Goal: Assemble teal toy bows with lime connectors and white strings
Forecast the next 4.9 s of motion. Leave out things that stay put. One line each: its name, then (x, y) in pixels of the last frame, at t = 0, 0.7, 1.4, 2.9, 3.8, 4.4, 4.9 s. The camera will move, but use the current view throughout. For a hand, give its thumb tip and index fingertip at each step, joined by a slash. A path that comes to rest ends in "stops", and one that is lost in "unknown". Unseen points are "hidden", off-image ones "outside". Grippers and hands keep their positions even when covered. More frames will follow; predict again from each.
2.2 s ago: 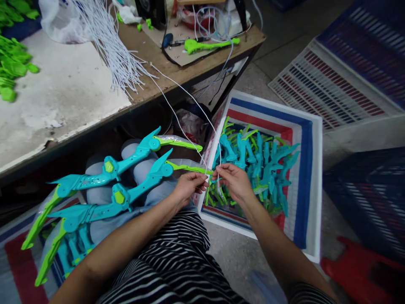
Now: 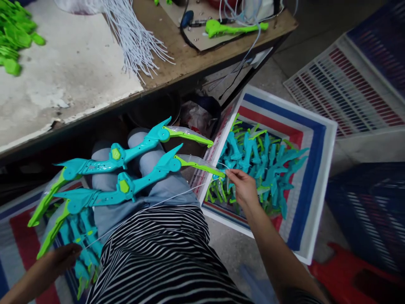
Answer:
teal toy bow with lime tips: (116, 155) (116, 155) (116, 155) (115, 149) (125, 153) (113, 154) (113, 153)
white string: hidden (227, 146) (222, 139) (124, 154) (50, 196) (62, 184) (55, 184)
white string: (155, 205) (164, 201) (177, 195) (177, 195) hidden hidden hidden
left hand: (82, 252)/(81, 254) (219, 153)/(219, 162) (192, 152)/(195, 155) outside/(2, 181) outside/(31, 194) outside outside
right hand: (225, 169)/(229, 171) (228, 143)/(225, 144) (215, 140)/(214, 145) (198, 132)/(199, 131) (112, 159)/(104, 156) stops

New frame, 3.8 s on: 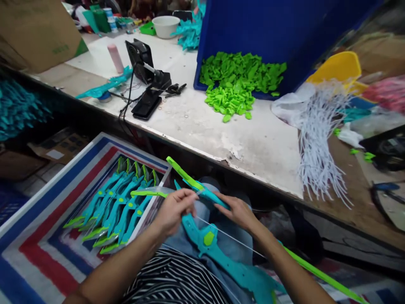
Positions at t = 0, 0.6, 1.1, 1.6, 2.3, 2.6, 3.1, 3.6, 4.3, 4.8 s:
teal toy bow with lime tips: (231, 211) (224, 203) (225, 204) (223, 206) (206, 204) (212, 212) (233, 219) (237, 220) (245, 221) (244, 222)
white string: (231, 237) (208, 211) (207, 208) (200, 199) (194, 186) (208, 205) (252, 223) (265, 226) (274, 227) (279, 232)
left hand: (197, 193)/(195, 197) (172, 163)/(172, 165) (174, 159)/(172, 161) (177, 159)/(175, 159) (180, 160)/(186, 159) (173, 155)/(175, 158) (176, 154)/(177, 159) (175, 158)/(180, 157) (180, 156)/(183, 156) (181, 155)/(185, 155)
right hand: (217, 203)/(211, 191) (217, 202)/(212, 192) (217, 203)/(211, 193) (194, 167)/(190, 160) (199, 134)/(199, 135) (171, 169)/(172, 172) (175, 156)/(171, 153) (178, 155)/(174, 154) (185, 154)/(182, 157) (186, 155)/(182, 157)

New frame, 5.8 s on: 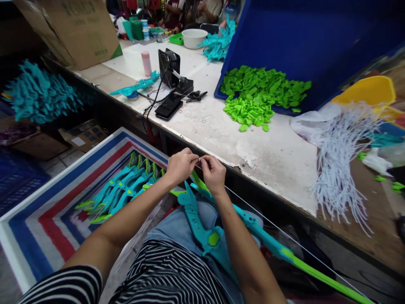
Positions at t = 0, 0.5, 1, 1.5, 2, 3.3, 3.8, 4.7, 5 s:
teal toy bow with lime tips: (252, 223) (253, 225) (253, 226) (236, 215) stops
teal toy bow with lime tips: (213, 239) (213, 239) (213, 239) (213, 239) (206, 242) (222, 248) (223, 250) (213, 249) (212, 249)
white string: (285, 234) (288, 238) (290, 238) (276, 210) stops
white string: hidden hidden hidden (222, 295) (183, 257) (184, 232) (185, 231) (176, 235) (181, 230)
left hand: (197, 159)/(199, 160) (201, 159)/(201, 162) (203, 162)/(203, 165) (164, 225)/(164, 218) (163, 215)/(156, 229) (163, 169)/(163, 171) (164, 168)/(164, 171) (165, 170)/(164, 169) (162, 174)/(164, 173)
right hand: (202, 158)/(199, 161) (206, 160)/(203, 162) (208, 163)/(204, 166) (201, 173)/(196, 169) (170, 191)/(164, 180) (176, 193)/(175, 181) (176, 193)/(175, 181) (164, 166)/(163, 168) (180, 152)/(182, 156)

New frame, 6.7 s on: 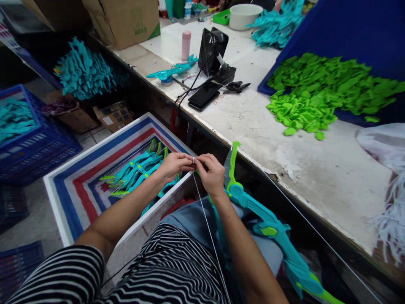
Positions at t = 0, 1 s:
white string: (210, 232) (200, 238)
left hand: (195, 161)/(194, 160) (190, 170)/(194, 171)
right hand: (196, 159)/(192, 161) (197, 167)/(193, 170)

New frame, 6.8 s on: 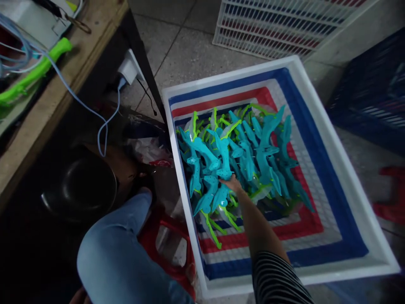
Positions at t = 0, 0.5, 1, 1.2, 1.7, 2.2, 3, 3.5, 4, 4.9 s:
teal toy bow with lime tips: hidden (217, 165) (215, 164) (214, 164) (247, 169) hidden outside outside outside outside
teal toy bow with lime tips: hidden hidden hidden hidden (274, 189) hidden outside outside outside outside
teal toy bow with lime tips: hidden hidden hidden hidden (276, 123) (207, 243) outside stops

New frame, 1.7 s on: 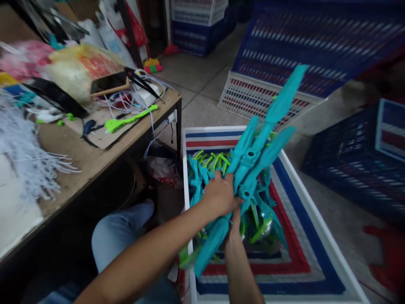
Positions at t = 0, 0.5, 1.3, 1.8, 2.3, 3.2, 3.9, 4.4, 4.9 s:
teal toy bow with lime tips: (233, 173) outside outside outside (47, 303) (53, 292) (47, 301) (39, 302) outside
teal toy bow with lime tips: (247, 187) outside outside outside outside outside stops
teal toy bow with lime tips: (251, 157) (207, 223) outside stops
left hand: (240, 202)/(230, 178) outside outside outside (28, 301)/(39, 286) (39, 288)/(44, 271) (29, 300)/(47, 283) (26, 290)/(45, 283) outside/(33, 300)
right hand: (229, 196)/(217, 186) outside outside outside outside outside outside outside outside/(29, 288)

